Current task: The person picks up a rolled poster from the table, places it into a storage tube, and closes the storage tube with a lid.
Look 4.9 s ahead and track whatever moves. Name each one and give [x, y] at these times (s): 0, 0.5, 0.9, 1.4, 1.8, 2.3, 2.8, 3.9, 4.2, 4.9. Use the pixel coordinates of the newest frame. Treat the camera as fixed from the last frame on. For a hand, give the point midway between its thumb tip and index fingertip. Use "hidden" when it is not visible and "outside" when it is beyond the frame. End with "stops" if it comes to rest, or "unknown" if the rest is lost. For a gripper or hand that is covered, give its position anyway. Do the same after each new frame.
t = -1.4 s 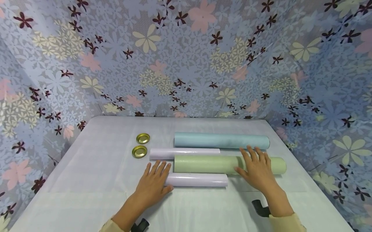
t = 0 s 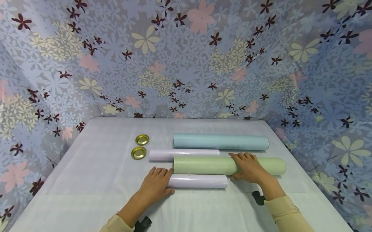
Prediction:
rolled white poster: [188, 181] [188, 181] [188, 181] [188, 181] [187, 181] [187, 181] [185, 181] [174, 177] [170, 175] [161, 170]
green storage tube: [230, 166] [229, 166] [229, 165] [229, 165] [229, 165] [230, 166] [233, 164] [246, 157] [248, 157] [251, 155]
left hand: [178, 179] [177, 179] [177, 179] [176, 179] [176, 180] [175, 180] [173, 180] [161, 176] [157, 174] [148, 170]
right hand: [234, 164] [234, 164] [235, 165] [235, 166] [235, 166] [236, 165] [239, 163] [251, 157] [253, 156] [257, 155]

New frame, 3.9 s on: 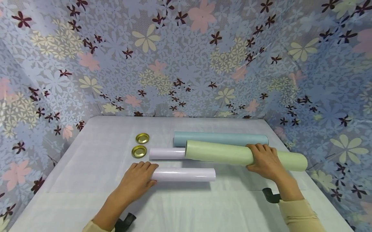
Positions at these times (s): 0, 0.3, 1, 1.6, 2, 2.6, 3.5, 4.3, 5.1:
rolled white poster: [175, 175] [171, 173] [162, 168] [156, 165] [153, 163] [149, 158] [148, 154] [153, 153] [164, 154]
green storage tube: [245, 155] [247, 155] [251, 154] [255, 153] [257, 154] [258, 154] [257, 155] [255, 156] [250, 156]
left hand: [162, 174] [158, 172] [149, 168] [142, 166] [138, 164] [135, 161] [135, 156] [139, 155] [151, 155]
right hand: [251, 155] [252, 154] [256, 153] [259, 153] [261, 153] [262, 154] [261, 155] [259, 156] [255, 156]

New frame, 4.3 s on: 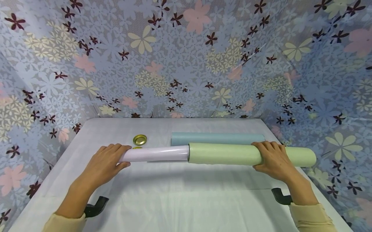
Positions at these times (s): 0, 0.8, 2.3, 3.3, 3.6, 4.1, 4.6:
rolled white poster: [151, 154] [162, 155] [167, 155] [165, 155] [165, 155] [165, 155] [161, 156]
green storage tube: [252, 155] [248, 156] [237, 155] [232, 154] stops
left hand: [136, 156] [148, 157] [165, 155] [171, 156] [172, 156] [171, 156] [164, 154]
right hand: [256, 155] [253, 155] [242, 154] stops

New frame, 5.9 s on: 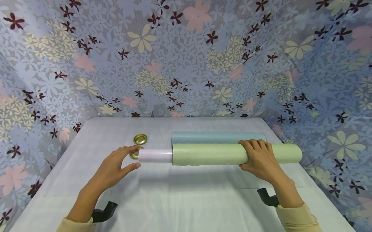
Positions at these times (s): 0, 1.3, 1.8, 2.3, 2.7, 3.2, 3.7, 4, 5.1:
rolled white poster: [158, 155] [163, 157] [165, 157] hidden hidden hidden hidden hidden hidden
left hand: [145, 156] [161, 157] [169, 156] [174, 158] [175, 159] [169, 156] [153, 151] [148, 151] [147, 150]

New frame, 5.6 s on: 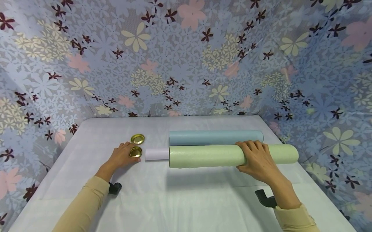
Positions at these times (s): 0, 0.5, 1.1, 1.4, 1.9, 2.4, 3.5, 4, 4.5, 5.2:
gold metal lid: [135, 152] [135, 152] [133, 150] [133, 149] [135, 149] [137, 150] [153, 153] [161, 154] [164, 155] [164, 156]
left hand: [144, 150] [143, 151] [142, 148] [141, 147] [144, 147] [147, 148] [161, 151] [167, 153] [170, 154] [172, 155]

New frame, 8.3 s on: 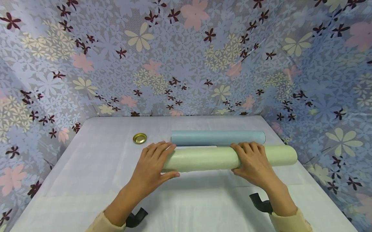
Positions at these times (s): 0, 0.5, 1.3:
green storage tube: [227, 158] [222, 168] [205, 192]
left hand: [182, 160] [175, 170] [161, 192]
right hand: [236, 157] [232, 167] [219, 188]

